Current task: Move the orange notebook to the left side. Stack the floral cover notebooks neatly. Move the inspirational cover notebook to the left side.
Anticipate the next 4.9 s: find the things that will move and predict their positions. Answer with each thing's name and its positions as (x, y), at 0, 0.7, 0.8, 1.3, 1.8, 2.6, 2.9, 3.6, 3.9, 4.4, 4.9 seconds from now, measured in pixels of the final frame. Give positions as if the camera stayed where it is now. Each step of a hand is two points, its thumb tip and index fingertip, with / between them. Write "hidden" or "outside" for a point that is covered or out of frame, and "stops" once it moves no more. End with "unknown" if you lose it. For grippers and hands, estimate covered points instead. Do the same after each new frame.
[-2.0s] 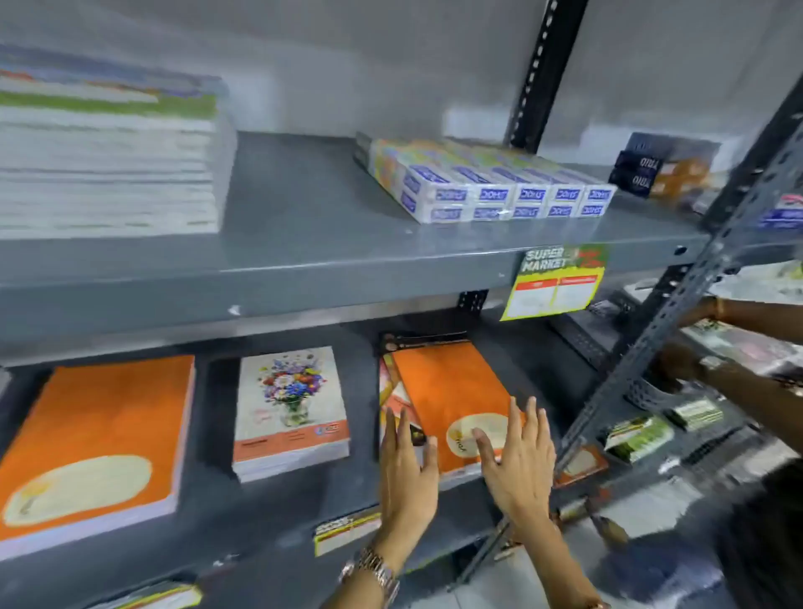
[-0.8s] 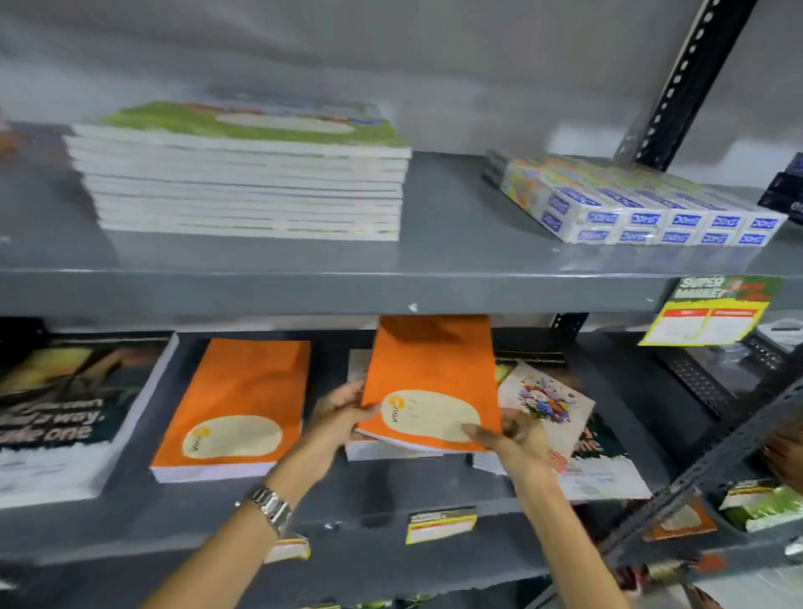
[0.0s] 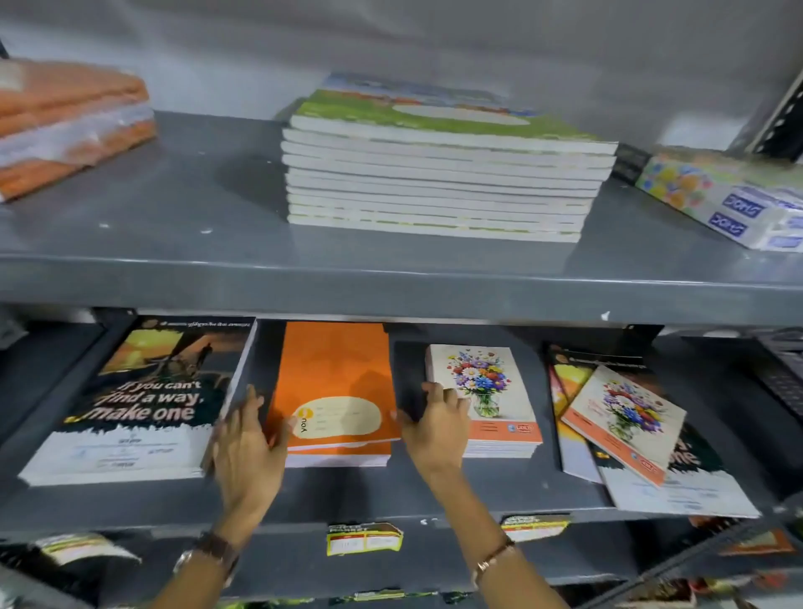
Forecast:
small floral cover notebook: (626, 421) (626, 419) (626, 419) (579, 353) (498, 382) (491, 383) stops
dark "If you can't find a way, make one" notebook: (662, 447) (662, 447) (662, 447) (662, 447) (662, 447) (644, 429) (637, 428) (599, 409) (414, 357) (206, 372) (204, 390)
left hand: (296, 420)/(256, 392) (441, 502)/(412, 478) (442, 503)/(413, 481) (445, 503)/(415, 486) (444, 502)/(419, 488) (641, 494)/(609, 452) (602, 492)/(584, 474) (562, 463)/(549, 428) (347, 438)/(341, 396) (61, 464)/(74, 437) (86, 433)/(74, 402)
right hand: (399, 408)/(428, 385) (616, 443)/(656, 460) (632, 450)/(664, 460) (616, 395)/(625, 390) (535, 415)/(542, 422) (692, 463)/(721, 470) (690, 474)/(733, 479) (672, 471)/(675, 458) (473, 417)/(480, 403) (212, 398)/(226, 389) (199, 440)/(236, 405)

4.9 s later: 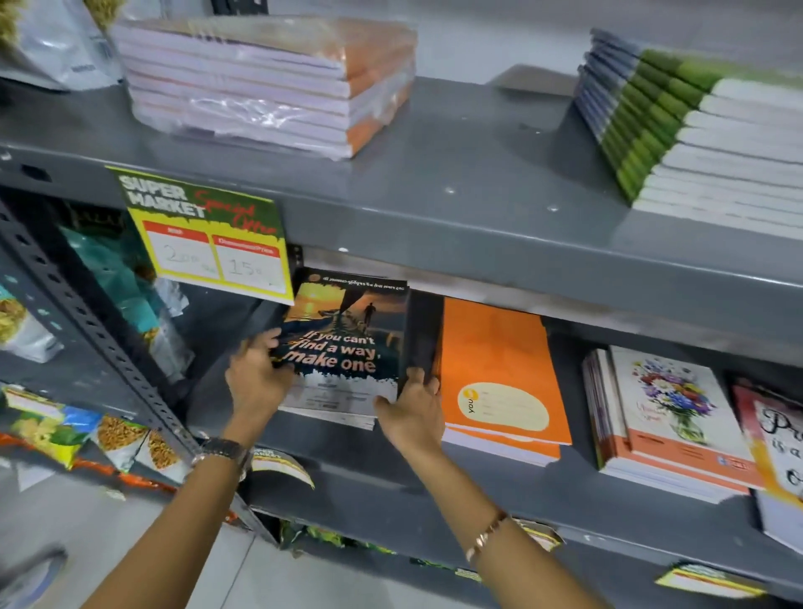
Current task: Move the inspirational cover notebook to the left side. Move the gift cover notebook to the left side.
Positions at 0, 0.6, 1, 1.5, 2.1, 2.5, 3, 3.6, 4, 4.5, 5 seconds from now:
dark "If you can't find a way, make one" notebook: (343, 344) (305, 326) (305, 326) (305, 326) (305, 326) (305, 326) hidden hidden hidden hidden hidden
"Present is a gift, open it" notebook: (778, 462) (778, 462) (764, 469) (784, 515) (671, 396) (395, 323) (342, 339) (339, 336) (337, 340) stops
left hand: (289, 369)/(280, 339) (730, 548)/(744, 522) outside/(766, 502) outside/(779, 546) (642, 444)/(642, 424) (331, 376)/(329, 356) (281, 396)/(270, 367) (241, 411)/(260, 357) (236, 406)/(255, 360) (237, 404)/(253, 368) (241, 407)/(249, 384)
right hand: (380, 398)/(409, 372) outside outside outside outside (449, 360)/(466, 351) (385, 385)/(397, 383) (365, 425)/(375, 382) (372, 414)/(370, 389) (365, 425)/(373, 396) (368, 418)/(374, 394)

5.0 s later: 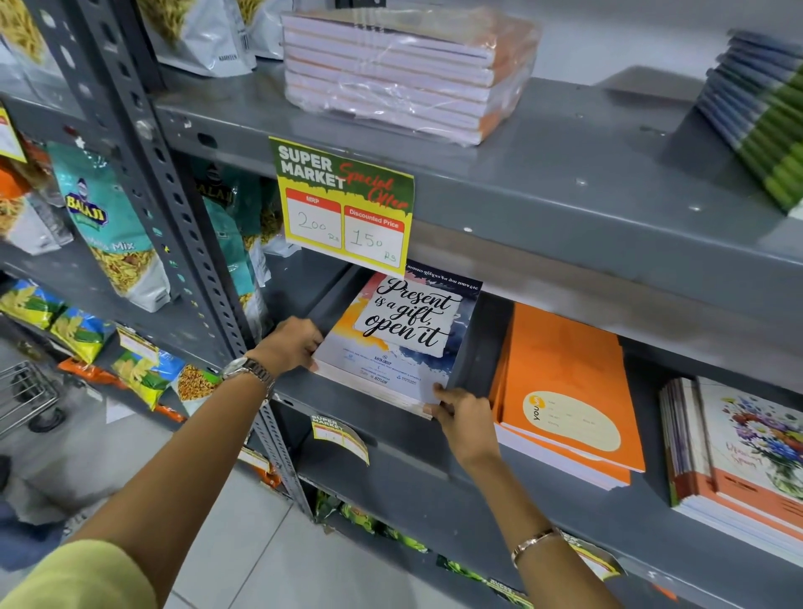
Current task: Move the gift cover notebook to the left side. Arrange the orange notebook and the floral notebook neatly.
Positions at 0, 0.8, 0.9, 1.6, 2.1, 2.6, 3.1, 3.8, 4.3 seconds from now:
small floral cover notebook: (759, 450) (759, 450) (759, 450) (759, 450) (759, 450) (759, 450) (759, 450) (770, 460) (737, 447)
left hand: (313, 376)/(321, 357) (305, 356)/(324, 348) (306, 356)/(324, 348) (339, 368)/(352, 323) (529, 399)/(504, 388) (510, 404)/(501, 385) (511, 415)/(512, 397) (749, 470)/(681, 430) (729, 480)/(697, 451)
right hand: (431, 407)/(437, 385) (453, 411)/(452, 388) (438, 414)/(436, 396) (464, 411)/(487, 384) (588, 475)/(616, 449) (621, 493)/(606, 466) (620, 498)/(607, 470) outside outside

